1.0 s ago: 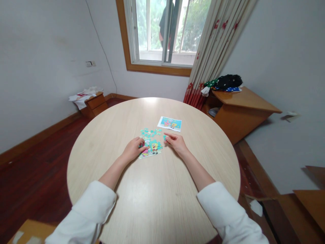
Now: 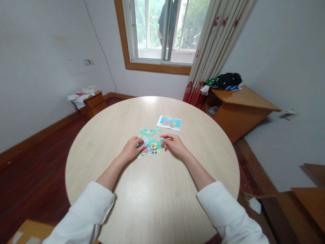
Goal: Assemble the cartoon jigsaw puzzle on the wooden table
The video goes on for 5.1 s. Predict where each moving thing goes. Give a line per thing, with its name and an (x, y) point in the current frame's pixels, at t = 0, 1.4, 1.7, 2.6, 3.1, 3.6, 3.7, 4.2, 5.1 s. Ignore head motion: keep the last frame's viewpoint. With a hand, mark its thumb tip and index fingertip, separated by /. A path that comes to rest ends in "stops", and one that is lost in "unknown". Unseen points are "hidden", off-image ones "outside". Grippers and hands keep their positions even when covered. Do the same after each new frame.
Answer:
left hand: (147, 146)/(144, 145) (146, 146)/(144, 146) (146, 146)/(144, 146) (151, 157)/(154, 146) stops
right hand: (162, 140)/(160, 137) (159, 145)/(156, 139) (159, 145)/(155, 141) (162, 142)/(159, 139) (161, 143)/(158, 140) (160, 143)/(158, 140) (161, 143)/(158, 140) (161, 144)/(157, 140) (163, 147)/(162, 145)

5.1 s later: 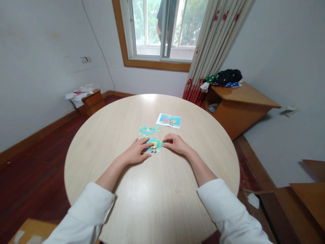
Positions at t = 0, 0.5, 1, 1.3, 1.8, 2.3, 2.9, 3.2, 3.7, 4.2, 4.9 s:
turquoise puzzle piece: (162, 144) (162, 144) (162, 144) (162, 144) (161, 144) (166, 137) stops
pale green puzzle piece: hidden hidden hidden hidden hidden hidden (139, 135) (139, 135) (139, 135) (139, 135) (133, 139)
left hand: (150, 155)/(154, 144) (150, 155)/(154, 144) (150, 155)/(154, 144) (150, 155)/(154, 144) (150, 155)/(154, 145) (151, 157)/(155, 147) (135, 137)/(138, 136) (136, 137)/(139, 136) (134, 133)/(136, 127) (138, 138)/(141, 135) (132, 139)/(133, 138)
right hand: (163, 145)/(162, 143) (164, 146)/(162, 144) (164, 146)/(161, 145) (164, 147)/(161, 144) (163, 145)/(162, 143) (168, 139)/(166, 136) stops

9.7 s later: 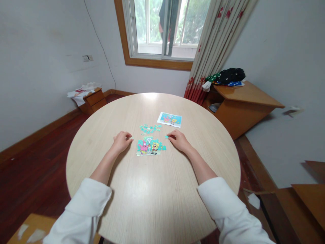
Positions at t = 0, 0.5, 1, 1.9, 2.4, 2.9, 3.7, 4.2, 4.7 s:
pale green puzzle piece: (132, 138) (135, 137) (152, 141) (166, 153) stops
left hand: (132, 139)/(131, 138) (136, 138)/(134, 137) (154, 142)/(149, 142) (153, 148)/(154, 142) (153, 148)/(154, 144) (153, 148)/(154, 144) (153, 149)/(154, 144) (156, 153)/(162, 147) unknown
right hand: (169, 137)/(166, 137) (169, 137)/(166, 136) (155, 142)/(152, 139) (165, 153)/(167, 151) (167, 152)/(167, 152) (168, 151)/(167, 152) (167, 157)/(166, 152) stops

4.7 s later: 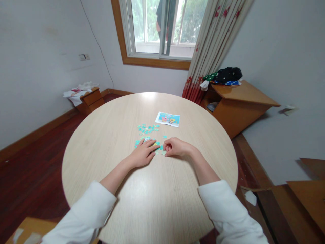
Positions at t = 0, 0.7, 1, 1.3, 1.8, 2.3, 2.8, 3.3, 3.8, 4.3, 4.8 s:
right hand: (165, 157)/(165, 153) (164, 155)/(164, 151) (163, 150)/(165, 149) (162, 150)/(165, 149) (163, 150)/(167, 150) (163, 151)/(169, 149) (169, 131)/(175, 136) (171, 131)/(174, 133) stops

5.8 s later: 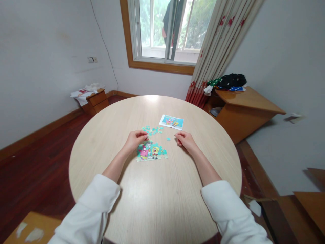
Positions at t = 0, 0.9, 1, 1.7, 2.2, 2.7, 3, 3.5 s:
pale green and cream puzzle piece: (148, 136) (163, 153) (163, 154) (163, 154) (163, 155) stops
left hand: (149, 136)/(147, 135) (161, 153)/(163, 155) (161, 153)/(164, 156) (161, 154)/(165, 156) (162, 154)/(163, 156) (162, 154)/(163, 156) (161, 151)/(160, 152) (162, 154)/(156, 154)
right hand: (174, 135)/(176, 137) (173, 136)/(175, 137) (173, 135)/(175, 137) (172, 137)/(173, 138) (164, 157)/(166, 153) (164, 156)/(167, 154) (164, 152)/(168, 151) (173, 135)/(178, 137)

